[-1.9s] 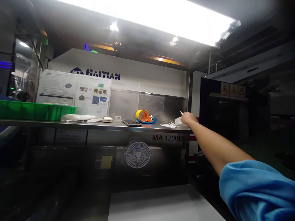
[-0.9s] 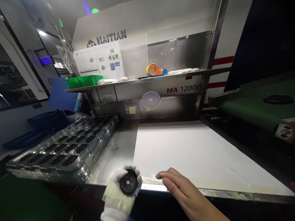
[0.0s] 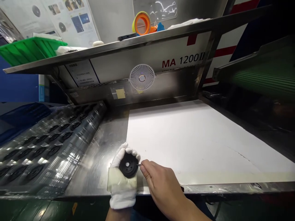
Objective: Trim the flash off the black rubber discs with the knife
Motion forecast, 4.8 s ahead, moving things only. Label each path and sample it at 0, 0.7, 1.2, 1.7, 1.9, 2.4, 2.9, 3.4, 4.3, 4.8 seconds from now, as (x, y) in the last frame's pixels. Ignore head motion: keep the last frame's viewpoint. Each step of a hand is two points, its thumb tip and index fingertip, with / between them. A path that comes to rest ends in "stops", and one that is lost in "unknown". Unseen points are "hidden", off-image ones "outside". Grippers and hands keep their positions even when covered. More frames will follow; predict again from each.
small metal trimming knife: (140, 165) (136, 166) (136, 164) (137, 163) (135, 166) (134, 168) (138, 165) (136, 167) (135, 168) (132, 170)
left hand: (125, 150)/(125, 145) (124, 151)/(126, 140) (122, 145)/(122, 143) (121, 149)/(119, 144) (123, 149)/(119, 144) (122, 148)/(119, 143) (123, 148)/(125, 143) (120, 148)/(120, 145) (123, 151)/(127, 142) (121, 148)/(121, 143)
right hand: (143, 166)/(145, 175) (139, 167)/(141, 178) (139, 166)/(140, 176) (139, 167)/(140, 176) (139, 168)/(140, 178) (137, 168)/(138, 177) (141, 166)/(142, 175) (139, 169)/(140, 178) (139, 170)/(140, 179) (135, 172)/(136, 181)

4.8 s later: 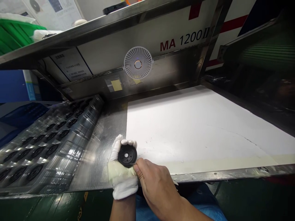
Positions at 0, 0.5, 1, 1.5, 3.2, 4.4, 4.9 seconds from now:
small metal trimming knife: (134, 164) (136, 163) (139, 161) (137, 163) (145, 161) hidden hidden
black rubber disc: (127, 155) (127, 156) (129, 159) (130, 160) (126, 157) (112, 133) (112, 133)
left hand: (120, 143)/(120, 137) (121, 141)/(122, 138) (122, 144)/(124, 138) (123, 148)/(127, 137) (113, 148)/(115, 137) unknown
right hand: (137, 166)/(138, 173) (139, 166)/(140, 173) (142, 164)/(144, 172) (141, 165)/(142, 173) (155, 178)/(143, 160) unknown

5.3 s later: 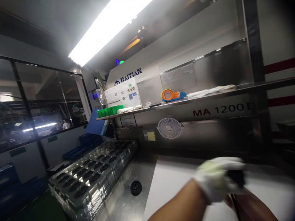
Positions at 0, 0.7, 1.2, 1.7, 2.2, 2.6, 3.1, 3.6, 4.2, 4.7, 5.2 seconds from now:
black rubber disc: hidden (135, 201) outside outside outside outside outside outside outside outside outside

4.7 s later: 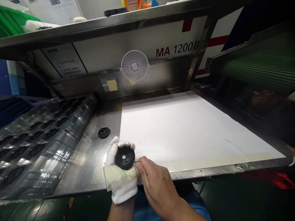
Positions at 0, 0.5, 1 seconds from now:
small metal trimming knife: (136, 162) (137, 160) (131, 166)
right hand: (140, 163)/(141, 173) (140, 162)/(141, 172) (134, 168)/(136, 177)

